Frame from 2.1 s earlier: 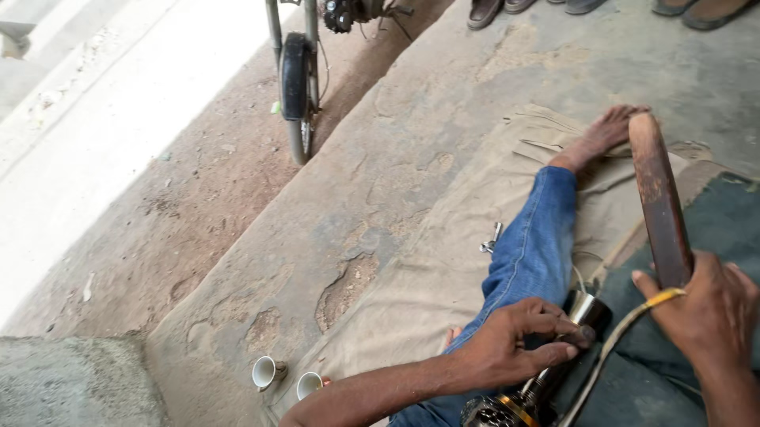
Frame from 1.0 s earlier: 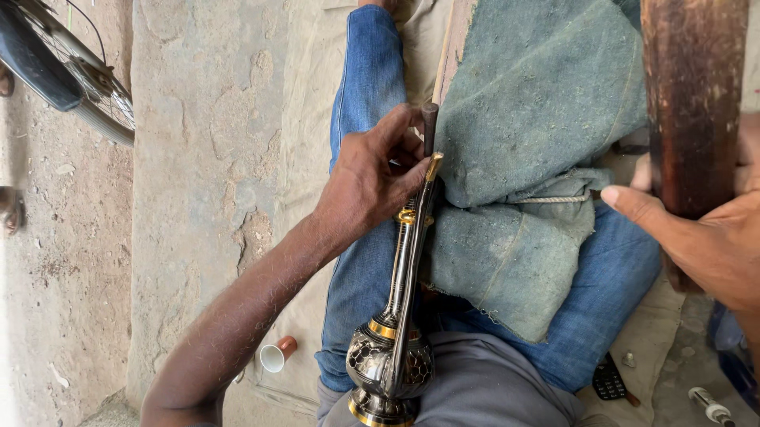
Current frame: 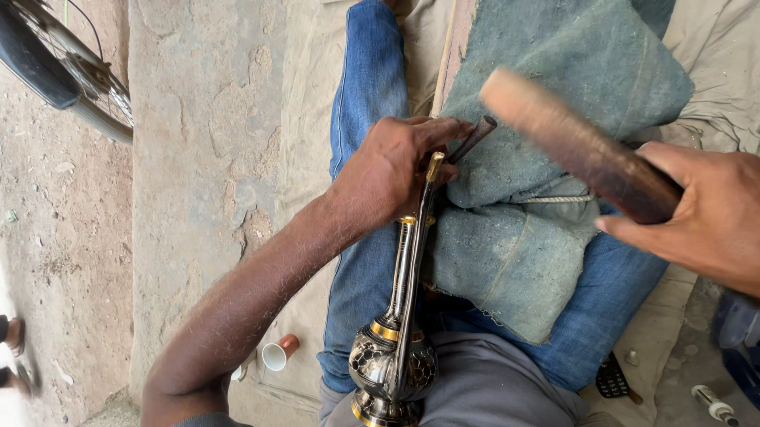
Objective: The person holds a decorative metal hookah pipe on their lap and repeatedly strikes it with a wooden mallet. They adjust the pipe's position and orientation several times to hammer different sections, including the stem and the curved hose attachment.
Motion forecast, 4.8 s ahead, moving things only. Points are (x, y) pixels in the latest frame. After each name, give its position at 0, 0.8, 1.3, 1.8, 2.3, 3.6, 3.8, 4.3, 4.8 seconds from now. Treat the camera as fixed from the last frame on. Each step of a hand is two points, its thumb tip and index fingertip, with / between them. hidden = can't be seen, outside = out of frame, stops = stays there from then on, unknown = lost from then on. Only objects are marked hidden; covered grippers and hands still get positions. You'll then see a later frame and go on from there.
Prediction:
wooden mallet stick: (590, 152) (613, 210) (659, 196) (611, 65) (488, 51) (680, 96) (647, 83) (657, 124) (690, 166)
small metal chisel: (471, 140) (493, 152) (438, 123) (432, 121) (404, 146) (414, 147) (417, 147) (461, 148) (486, 159)
left hand: (460, 176)/(470, 129) (467, 177)/(496, 138) (434, 156)/(436, 124) (430, 158)/(431, 104) (424, 170)/(400, 136) (428, 178)/(413, 142) (433, 183)/(417, 141) (451, 183)/(464, 132) (459, 186)/(487, 149)
right hand: (607, 223)/(624, 196) (580, 267)/(603, 246) (602, 256)/(618, 232) (608, 138)/(623, 43) (543, 95)/(522, 52) (592, 162)/(617, 114) (602, 153)/(626, 118) (597, 197)/(622, 176) (595, 252)/(620, 241)

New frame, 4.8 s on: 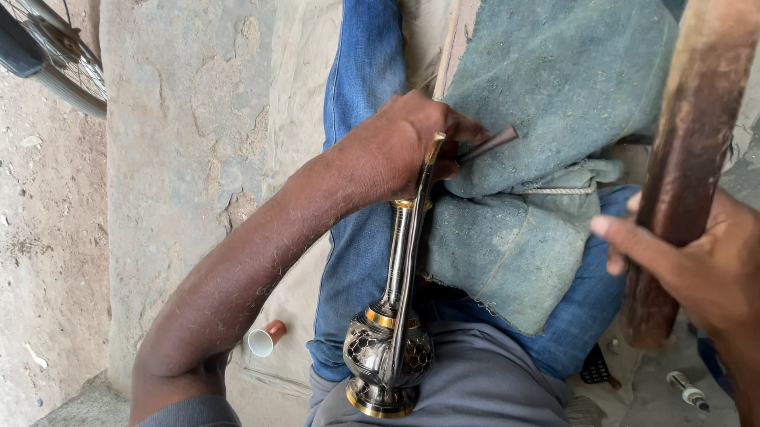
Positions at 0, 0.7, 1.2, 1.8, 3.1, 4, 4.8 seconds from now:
wooden mallet stick: (689, 160) (673, 128) (595, 135) (568, 46) (697, 126) (556, 235) (656, 269)
small metal chisel: (488, 145) (452, 113) (442, 127) (412, 108) (455, 117) (468, 165) (441, 128)
left hand: (458, 172)/(489, 134) (425, 149)/(459, 93) (419, 154)/(449, 119) (411, 150)/(412, 97) (423, 150)/(457, 95) (419, 171)/(484, 146) (420, 159)/(447, 131)
right hand: (590, 243)/(615, 233) (611, 219)/(644, 168) (610, 210)/(628, 134) (602, 124)/(593, 44) (616, 169)/(639, 123) (541, 303)/(577, 286) (548, 305)/(572, 293)

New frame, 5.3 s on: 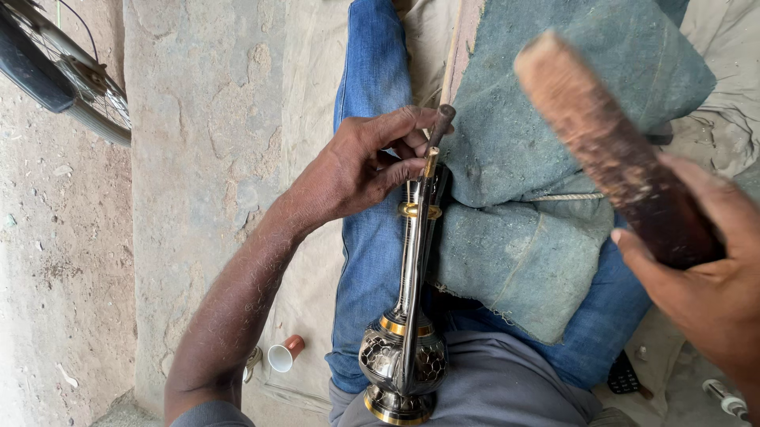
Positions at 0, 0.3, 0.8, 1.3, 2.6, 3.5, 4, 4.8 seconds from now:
wooden mallet stick: (623, 160) (629, 92) (538, 54) (667, 16) (559, 108) (612, 182) (584, 223) (723, 142)
small metal chisel: (438, 128) (433, 131) (404, 134) (388, 142) (450, 127) (475, 164) (470, 188) (378, 130)
left hand: (424, 170)/(443, 124) (423, 169)/(438, 121) (414, 170)/(402, 122) (409, 176)/(389, 134) (441, 166)/(442, 118) (453, 187)/(477, 145) (442, 200)/(486, 172) (400, 159)/(384, 134)
right hand: (621, 233)/(654, 165) (620, 173)/(625, 99) (589, 103)/(535, 54) (570, 98)/(543, 34) (609, 160)/(592, 82) (614, 258)/(630, 220) (610, 251)/(638, 236) (656, 180)/(678, 159)

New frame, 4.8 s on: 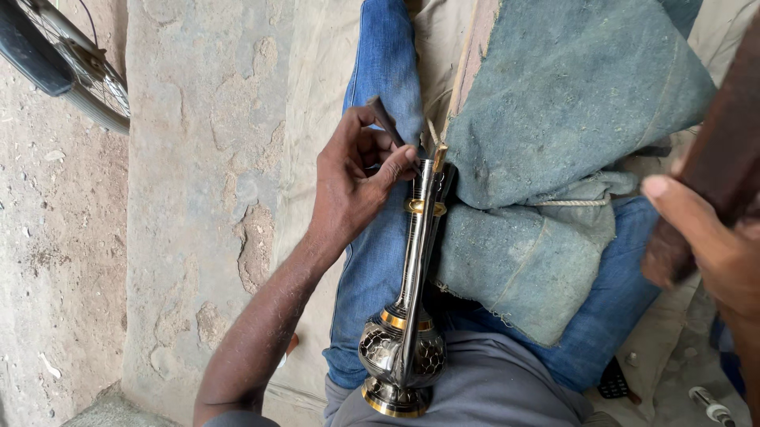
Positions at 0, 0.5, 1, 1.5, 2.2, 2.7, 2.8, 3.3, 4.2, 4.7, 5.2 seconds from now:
wooden mallet stick: (718, 148) outside (471, 38) (693, 83) (651, 64) (648, 65) (575, 107) (726, 55) (489, 53) (728, 303) (680, 295)
small metal chisel: (387, 123) (386, 129) (387, 137) (431, 128) (446, 116) (454, 119) (454, 122) (428, 136) (417, 153) (411, 158) (500, 164)
left hand: (407, 153)/(393, 128) (412, 155)/(387, 126) (413, 154)/(386, 134) (436, 166)/(433, 122) (443, 159)/(448, 105) (445, 162)/(448, 114) (445, 163)/(447, 115) (439, 170)/(427, 125) (439, 177)/(415, 145) (417, 192)/(411, 165) (469, 186)/(504, 152)
right hand: (654, 183)/(674, 163) (544, 47)/(554, 13) (570, 33)/(597, 20) (623, 141)/(638, 110) (613, 130)/(620, 52) (626, 143)/(616, 66) (632, 145)/(612, 72) (640, 104)/(653, 100) (559, 94)/(538, 54) (723, 283)/(746, 231) (582, 364)/(616, 302)

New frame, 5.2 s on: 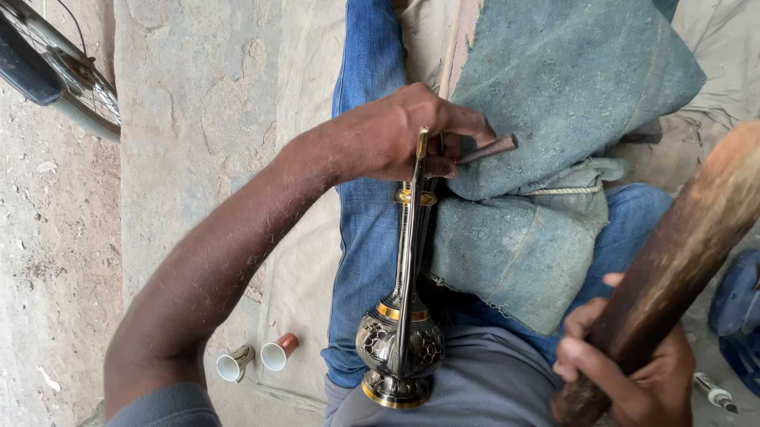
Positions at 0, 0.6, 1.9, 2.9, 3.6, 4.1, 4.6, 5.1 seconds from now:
wooden mallet stick: (667, 270) (650, 275) (651, 252) (630, 177) (594, 258) (667, 268) (611, 168) (561, 138)
small metal chisel: (487, 151) (492, 165) (464, 182) (465, 182) (471, 188) (439, 176) (431, 176) (400, 178)
left hand: (458, 173)/(490, 138) (457, 182)/(504, 149) (441, 212)/(453, 181) (442, 212)/(455, 181) (443, 217)/(459, 187) (430, 208)/(440, 164) (423, 208)/(431, 167) (409, 210)/(404, 166)
right hand: (576, 345)/(606, 282) (566, 319)/(591, 279) (574, 335)/(593, 300) (582, 271)/(593, 241) (570, 331)/(581, 299) (603, 290)/(629, 240) (603, 249)/(602, 193) (597, 196)/(582, 135)

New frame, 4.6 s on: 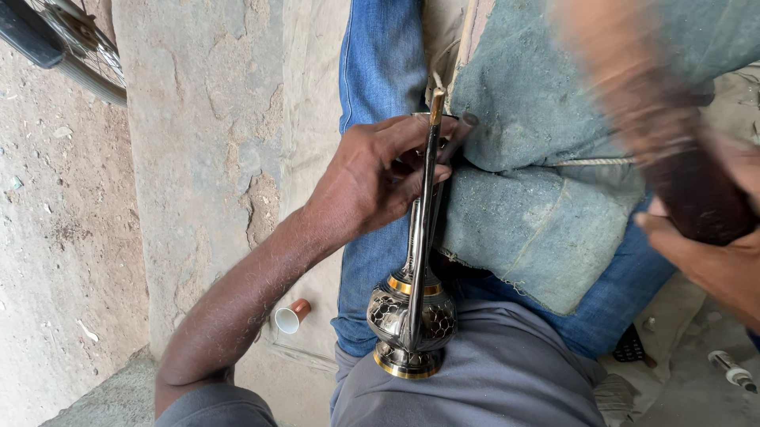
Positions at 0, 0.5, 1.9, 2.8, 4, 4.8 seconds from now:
wooden mallet stick: (659, 130) (605, 95) (629, 189) (640, 270) (642, 134) (474, 140)
small metal chisel: (456, 139) (422, 141) (448, 143) (453, 146) (489, 148) (446, 154)
ornate metal hookah vessel with curved spout: (418, 261) (418, 261) (416, 263) (444, 268) (438, 268) (435, 270)
left hand: (446, 173)/(457, 129) (431, 176)/(426, 128) (430, 179)/(442, 138) (454, 185)/(456, 132) (465, 177)/(481, 132) (450, 184)/(435, 138)
right hand: (640, 220)/(645, 159) (641, 161)/(631, 91) (586, 269)/(606, 234) (539, 330)/(558, 289) (638, 275)/(722, 132) (535, 212)/(539, 95)

